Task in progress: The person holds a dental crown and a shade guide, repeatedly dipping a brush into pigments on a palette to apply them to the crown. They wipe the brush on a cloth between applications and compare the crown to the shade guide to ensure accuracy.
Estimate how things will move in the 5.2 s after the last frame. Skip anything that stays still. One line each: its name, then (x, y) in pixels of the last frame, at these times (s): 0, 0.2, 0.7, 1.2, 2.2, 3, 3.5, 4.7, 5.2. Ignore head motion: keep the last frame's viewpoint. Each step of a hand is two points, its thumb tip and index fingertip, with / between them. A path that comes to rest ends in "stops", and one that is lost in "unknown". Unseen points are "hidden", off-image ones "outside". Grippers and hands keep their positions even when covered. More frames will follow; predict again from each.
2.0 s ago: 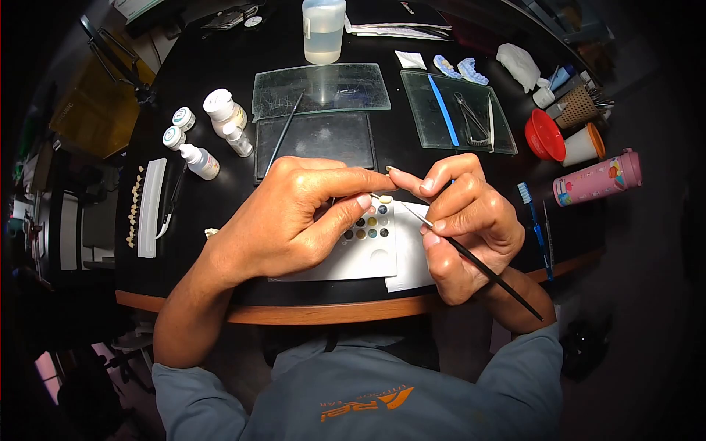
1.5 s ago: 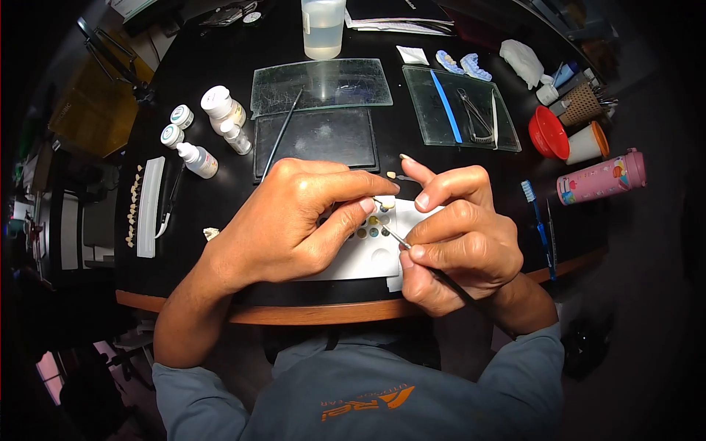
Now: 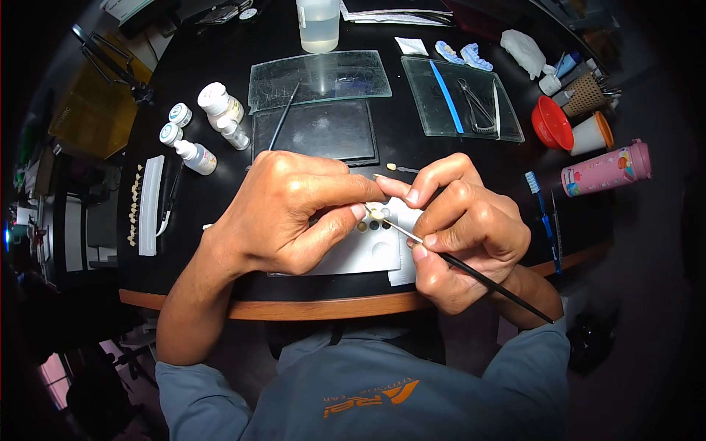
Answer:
thin black-handled brush: (468, 270) (468, 271) (469, 271) (469, 269) (468, 269) (469, 270) (472, 272) (470, 273) (447, 279)
right hand: (416, 245)/(435, 248) (419, 241)/(437, 248) (419, 243)/(438, 247) (421, 242)/(437, 246) (421, 245)/(434, 244) (424, 245)/(436, 245) (425, 249)/(438, 249) (420, 250)/(437, 252) (397, 261)/(412, 261)

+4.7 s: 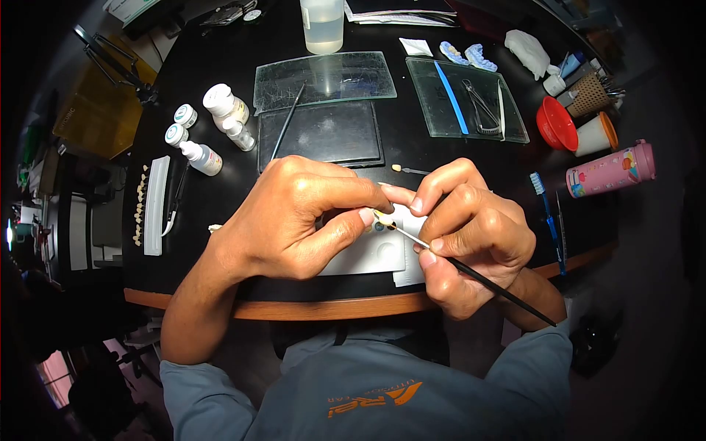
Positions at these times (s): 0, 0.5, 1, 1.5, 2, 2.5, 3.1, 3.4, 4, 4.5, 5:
thin black-handled brush: (474, 275) (451, 281) (451, 287) (444, 287) (439, 289) (441, 288) (487, 279) (484, 279) (488, 279) (493, 277) (484, 273)
small ivory dental crown: (385, 219) (388, 219) (389, 216) (389, 200) (390, 198) (391, 200) (390, 217) stops
left hand: (357, 223)/(380, 200) (354, 215)/(379, 196) (352, 212)/(375, 195) (367, 205)/(382, 201) (372, 204)/(382, 199) (367, 205)/(380, 199) (367, 221)/(385, 208) (367, 223)/(385, 210) (365, 224)/(387, 208) (356, 218)/(381, 202) (356, 220)/(384, 205)
right hand: (425, 251)/(441, 253) (401, 262)/(416, 263) (405, 269)/(415, 269) (395, 268)/(401, 267) (390, 269)/(391, 268) (391, 269)/(394, 267) (434, 257)/(452, 258) (430, 254)/(450, 257) (434, 255)/(452, 255) (440, 255)/(456, 256) (430, 249)/(446, 252)

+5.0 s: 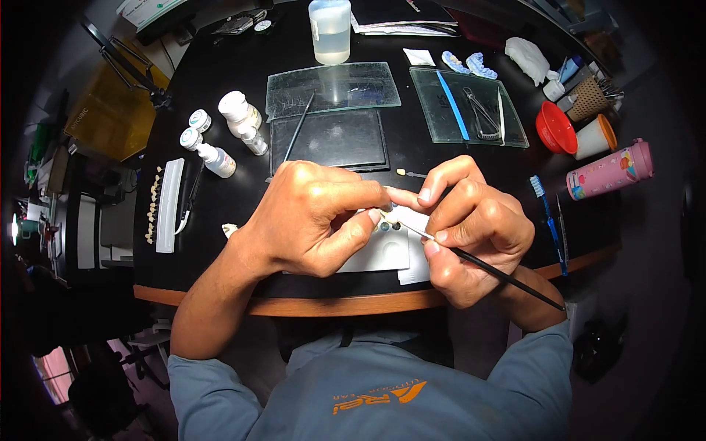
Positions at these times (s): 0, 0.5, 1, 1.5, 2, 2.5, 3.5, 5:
thin black-handled brush: (482, 265) (484, 266) (483, 266) (483, 268) (483, 268) (487, 269) (464, 240) (469, 244)
small ivory dental crown: (390, 217) (391, 219) (392, 220) (393, 221) (392, 220) (389, 205) (387, 166) (386, 167)
right hand: (431, 243)/(445, 244) (432, 243)/(447, 247) (432, 245)/(448, 246) (433, 246)/(449, 249) (432, 248)/(448, 249) (437, 249)/(455, 248) (420, 211)/(430, 208) (423, 215)/(436, 211)

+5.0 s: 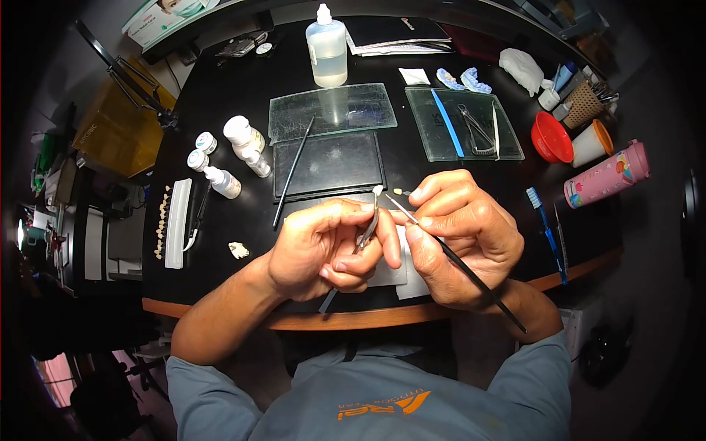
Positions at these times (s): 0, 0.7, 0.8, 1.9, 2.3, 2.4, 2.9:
thin black-handled brush: (456, 259) (459, 262) (458, 260) (464, 259) (471, 251) (476, 251) (477, 254)
metal locking tweezers: (364, 236) (350, 236) (349, 237) (371, 203) (372, 203) (370, 197) (356, 189)
left hand: (361, 196)/(390, 256) (357, 191)/(397, 243) (355, 190)/(398, 243) (360, 219)/(362, 199) (364, 212)/(372, 239) (364, 202)/(374, 241) (351, 183)/(367, 240)
right hand: (412, 233)/(424, 230) (419, 235)/(432, 233) (419, 235)/(433, 233) (425, 234)/(441, 228) (433, 222)/(447, 218) stops

